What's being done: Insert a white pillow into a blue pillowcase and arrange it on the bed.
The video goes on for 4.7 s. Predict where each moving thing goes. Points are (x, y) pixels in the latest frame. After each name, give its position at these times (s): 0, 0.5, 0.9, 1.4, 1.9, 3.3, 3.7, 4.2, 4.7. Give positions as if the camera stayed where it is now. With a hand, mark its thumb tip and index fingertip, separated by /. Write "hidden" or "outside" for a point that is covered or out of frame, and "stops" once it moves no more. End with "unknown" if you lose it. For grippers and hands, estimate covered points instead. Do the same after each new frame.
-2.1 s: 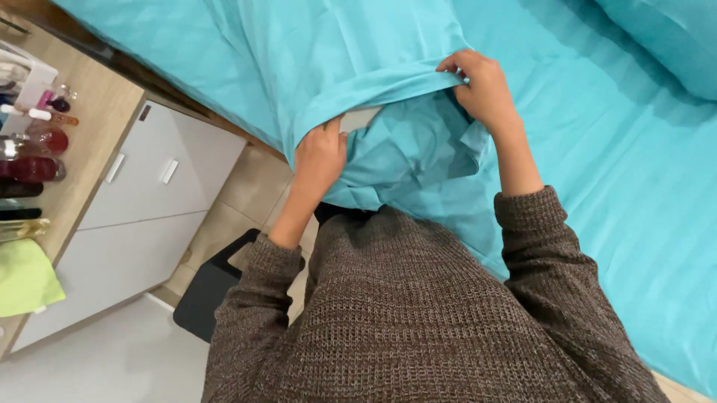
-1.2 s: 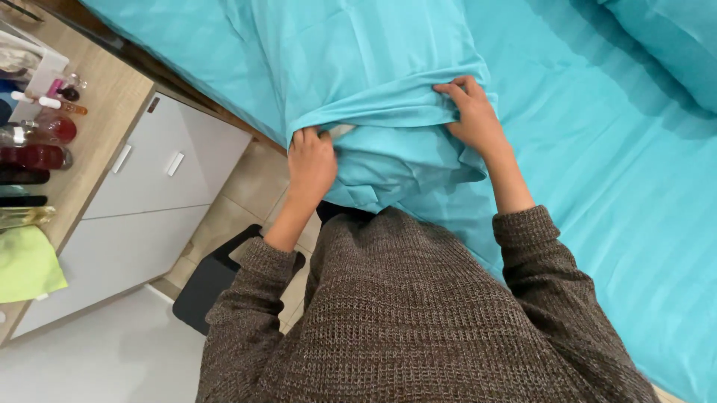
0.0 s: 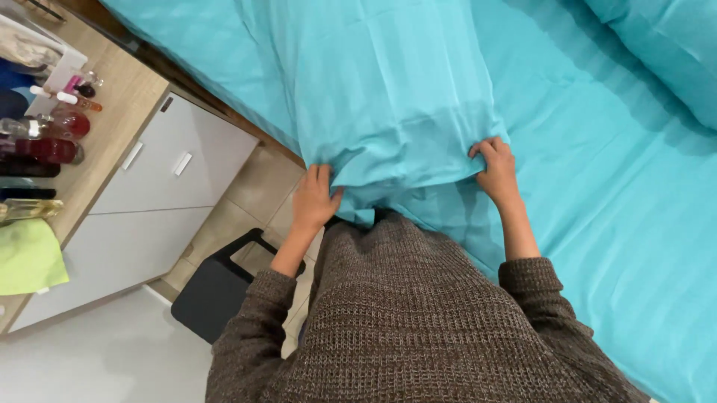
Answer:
turquoise striped pillow: (387, 78) (404, 95) (388, 83) (509, 60) (482, 138) (544, 180) (527, 64) outside outside
left hand: (342, 190)/(329, 171) (342, 230)/(347, 227) (337, 214)/(334, 203) (353, 159)/(358, 151) (374, 129)/(376, 121) (466, 134)/(459, 108) (451, 54)/(452, 34) outside outside
right hand: (482, 165)/(473, 155) (511, 196)/(498, 191) (404, 183)/(397, 157) (537, 73)/(556, 53) (588, 206)/(606, 211) (526, 238)/(520, 271) (537, 160)/(563, 166) outside outside

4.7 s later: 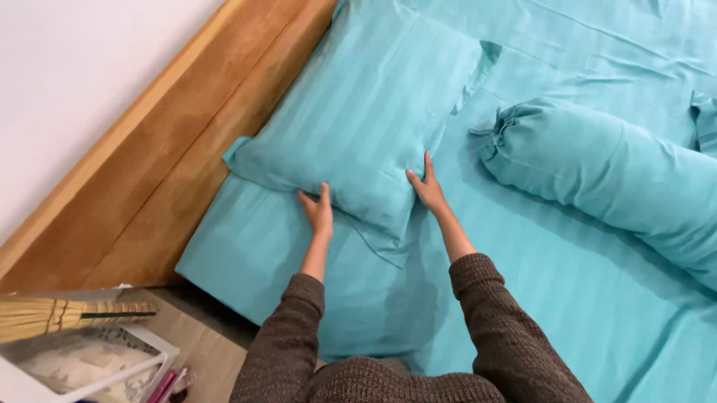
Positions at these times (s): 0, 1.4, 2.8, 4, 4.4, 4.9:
turquoise bolster: (622, 179) (622, 179) (686, 351) (528, 128) (531, 103) (540, 106)
left hand: (323, 179)/(298, 179) (426, 340)/(424, 341) (576, 345)/(574, 342) (509, 138)/(484, 138) (512, 166)/(494, 136) (528, 166)/(534, 138)
right hand: (405, 166)/(428, 144) (551, 387)/(557, 375) outside/(669, 388) (681, 105)/(683, 88) (529, 178)/(556, 165) (520, 190)/(514, 186)

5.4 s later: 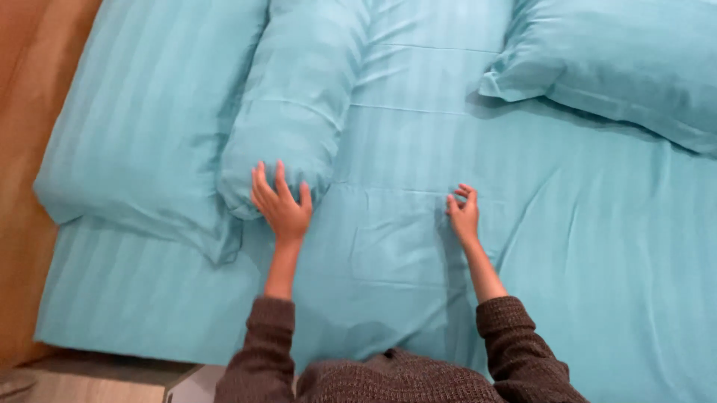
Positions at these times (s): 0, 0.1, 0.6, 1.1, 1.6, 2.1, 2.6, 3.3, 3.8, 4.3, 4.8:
turquoise striped pillow: (151, 112) (151, 112) (151, 112) (151, 112) (151, 112) (151, 112) (151, 112) (151, 112) (151, 112) (237, 112) (230, 108)
turquoise bolster: (308, 67) (327, 35) stops
turquoise striped pillow: (622, 56) (622, 56) (633, 67) (578, 106) (493, 210) (440, 292) (446, 282) (447, 230) (302, 39) outside outside
left hand: (309, 186)/(286, 165) (357, 222)/(344, 197) (431, 257)/(437, 236) (439, 243)/(435, 230) (409, 245)/(405, 237) (329, 350)/(324, 342) (375, 226)/(353, 200) (399, 244)/(385, 192) (251, 53)/(204, 17) (196, 39)/(168, 30) (159, 78)/(146, 93)
right hand: (450, 196)/(461, 185) (481, 178)/(493, 170) (495, 103)/(484, 114) (516, 206)/(508, 217) (460, 285)/(461, 297) (599, 275)/(615, 271) (532, 299)/(565, 290) (454, 290)/(454, 281) (378, 82)/(408, 61) (316, 76)/(326, 59) (268, 143)/(291, 104)

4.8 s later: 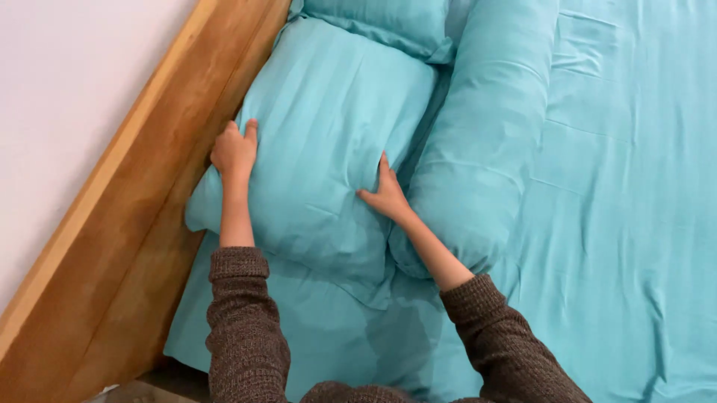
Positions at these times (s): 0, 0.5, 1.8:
turquoise striped pillow: (319, 151) (315, 162) (316, 229)
left hand: (255, 123)/(239, 137) (236, 168)/(212, 173) (491, 393)/(495, 360)
right hand: (359, 193)/(387, 151) (351, 218)/(369, 189) (511, 328)/(533, 303)

